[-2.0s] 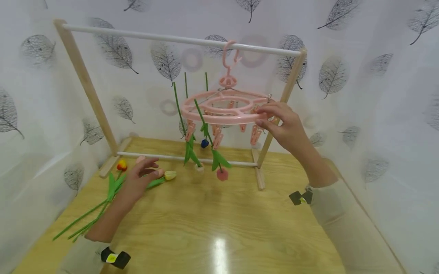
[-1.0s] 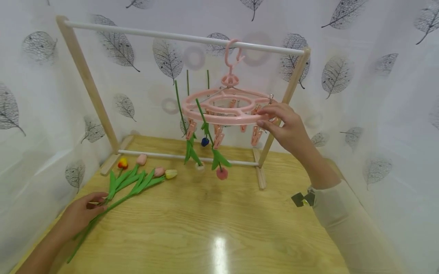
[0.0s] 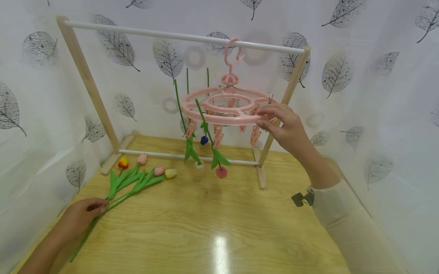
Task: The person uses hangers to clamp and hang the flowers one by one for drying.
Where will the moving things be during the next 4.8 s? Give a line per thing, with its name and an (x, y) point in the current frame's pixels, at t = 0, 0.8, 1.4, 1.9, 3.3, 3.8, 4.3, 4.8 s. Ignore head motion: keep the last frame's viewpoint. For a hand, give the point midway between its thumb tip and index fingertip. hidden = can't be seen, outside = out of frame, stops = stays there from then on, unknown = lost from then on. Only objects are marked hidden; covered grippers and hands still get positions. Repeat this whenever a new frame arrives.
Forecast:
yellow tulip: (129, 196) (133, 197) (171, 206) (194, 187) (237, 176) (232, 174) (245, 175) (246, 171)
left hand: (106, 206) (116, 208) (150, 213) (174, 194) (222, 176) (208, 166) (217, 159) (240, 169)
right hand: (258, 120) (257, 120) (257, 119) (265, 113) (226, 173) (230, 175) (241, 164) (246, 160)

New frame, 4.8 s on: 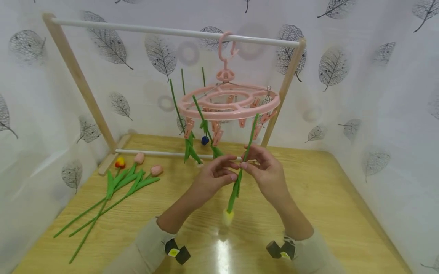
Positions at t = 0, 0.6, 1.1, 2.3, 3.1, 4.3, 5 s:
yellow tulip: (241, 170) (240, 175) (247, 180) (238, 173) (234, 169) (224, 158) (221, 150)
left hand: (237, 167) (241, 173) (248, 182) (239, 173) (235, 168) (225, 159) (221, 153)
right hand: (242, 157) (245, 154) (258, 149) (272, 103) (260, 116) (224, 119) (243, 115)

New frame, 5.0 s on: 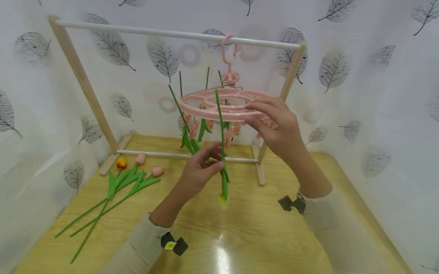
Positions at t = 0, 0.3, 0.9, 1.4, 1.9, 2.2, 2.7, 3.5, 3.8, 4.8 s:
yellow tulip: (223, 151) (220, 137) (215, 136) (215, 136) (223, 141) (224, 141) (225, 141) (225, 142) (225, 142) (220, 144)
left hand: (223, 153) (221, 140) (216, 137) (217, 139) (223, 144) (224, 145) (224, 146) (225, 144) (224, 144) (208, 150)
right hand: (246, 115) (243, 134) (228, 131) (232, 129) (233, 130) (232, 130) (231, 130) (229, 130) (229, 131) (264, 122)

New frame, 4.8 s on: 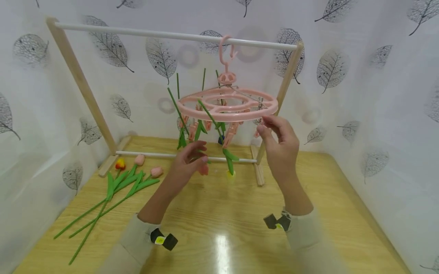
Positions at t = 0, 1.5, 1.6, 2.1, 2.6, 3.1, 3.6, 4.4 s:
red and yellow tulip: (107, 200) (107, 200) (107, 200) (106, 201) (106, 201) (112, 200) (139, 202) (188, 209)
left hand: (206, 150) (118, 186) (116, 191) (105, 206) (101, 206) (110, 205) (137, 206) (187, 209)

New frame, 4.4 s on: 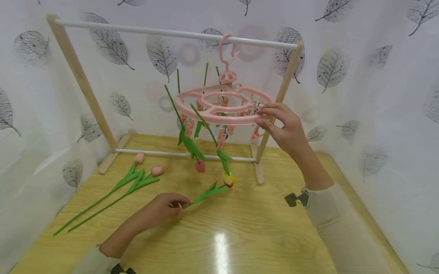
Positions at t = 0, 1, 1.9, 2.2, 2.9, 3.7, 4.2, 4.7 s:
red and yellow tulip: (189, 205) (228, 183) (243, 173) (242, 171) (239, 164) (234, 171) (232, 175) (235, 180)
left hand: (187, 207) (220, 186) (211, 175) (204, 167) (196, 150) (231, 170) (233, 172) (238, 178)
right hand: (258, 119) (232, 164) (232, 170) (235, 169) (238, 166) (232, 164) (232, 166) (244, 152)

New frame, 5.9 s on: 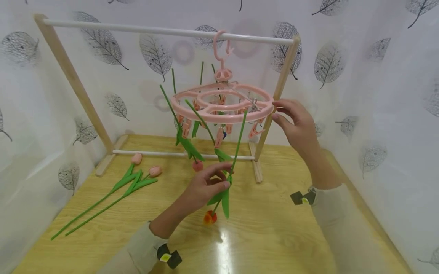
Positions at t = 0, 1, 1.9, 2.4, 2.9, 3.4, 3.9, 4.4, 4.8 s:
red and yellow tulip: (230, 175) (226, 172) (215, 162) (214, 160) (213, 159) (208, 156) (205, 154) stops
left hand: (231, 175) (227, 172) (215, 161) (214, 160) (212, 159) (209, 157) (205, 154) stops
right hand: (273, 111) (252, 122) (224, 128) (217, 128) (219, 126) (232, 131) (213, 144) (212, 142) (219, 140)

